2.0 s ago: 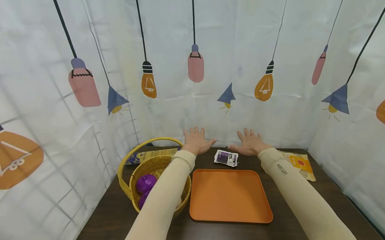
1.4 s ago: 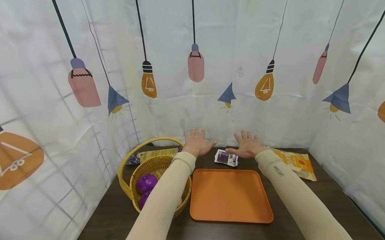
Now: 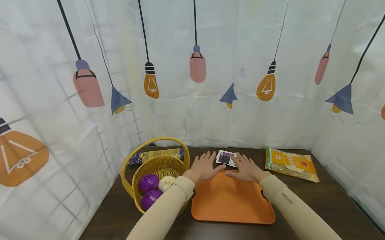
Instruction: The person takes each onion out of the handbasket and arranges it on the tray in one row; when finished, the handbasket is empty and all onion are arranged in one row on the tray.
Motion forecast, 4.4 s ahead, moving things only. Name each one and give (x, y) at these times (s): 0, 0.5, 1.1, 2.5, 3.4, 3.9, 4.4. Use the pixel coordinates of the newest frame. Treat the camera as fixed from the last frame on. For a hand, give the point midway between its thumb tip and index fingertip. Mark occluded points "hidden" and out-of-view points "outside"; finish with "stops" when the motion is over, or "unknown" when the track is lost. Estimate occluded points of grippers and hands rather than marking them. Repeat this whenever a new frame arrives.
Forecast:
left hand: (214, 160) (201, 175) (160, 176) (125, 181) (128, 185) stops
right hand: (223, 165) (209, 182) (189, 187) (165, 194) (163, 203) (163, 202) (163, 196)

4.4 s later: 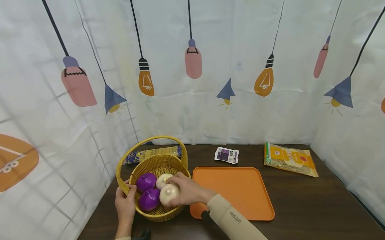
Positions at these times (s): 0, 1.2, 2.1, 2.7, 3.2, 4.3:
white onion with purple patch: (170, 195) (191, 183) (203, 186) (204, 185) (204, 182) (199, 182)
right hand: (160, 196) (183, 183) (197, 186) (198, 185) (200, 184) (196, 184)

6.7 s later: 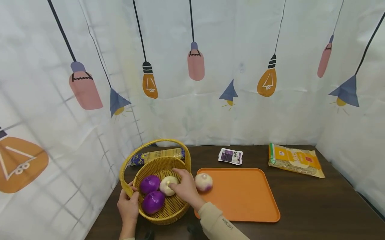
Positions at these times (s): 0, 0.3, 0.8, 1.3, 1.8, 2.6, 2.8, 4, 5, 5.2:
cream white onion: (168, 186) (168, 186) (168, 186) (168, 187) (169, 186) (173, 182) (175, 183) (206, 181) (229, 179) (230, 180)
right hand: (164, 178) (163, 179) (161, 183) (160, 186) (161, 186) (163, 180) (166, 181) (200, 182) (224, 181) (226, 181)

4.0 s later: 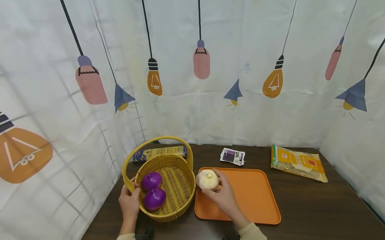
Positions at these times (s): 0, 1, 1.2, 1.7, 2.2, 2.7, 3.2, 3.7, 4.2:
cream white onion: (208, 180) (230, 180) (232, 180) (234, 182) (230, 182) (225, 183) stops
right hand: (202, 181) (226, 180) (227, 181) (230, 183) (227, 184) (223, 185) (222, 186) (222, 185) (226, 182)

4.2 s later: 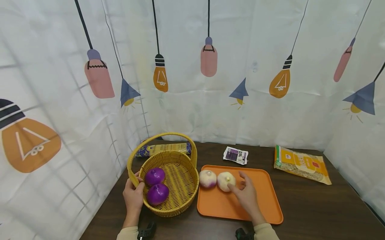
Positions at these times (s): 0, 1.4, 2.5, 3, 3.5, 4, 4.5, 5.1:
purple onion: (158, 194) (158, 194) (157, 195) (157, 196) (159, 197) (160, 198) (166, 190) (177, 187)
right hand: (229, 180) (171, 182) (154, 191) (153, 195) (153, 197) (152, 201) (157, 190) (168, 187)

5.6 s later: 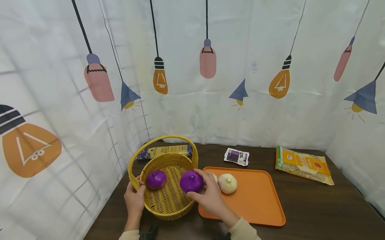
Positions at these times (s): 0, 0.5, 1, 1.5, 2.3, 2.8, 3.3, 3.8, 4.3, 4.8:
purple onion: (191, 183) (206, 183) (216, 186) (229, 181) (248, 178) (251, 182) (250, 184) (248, 184) stops
right hand: (184, 183) (199, 185) (211, 188) (224, 183) (245, 178) (247, 182) (247, 185) stops

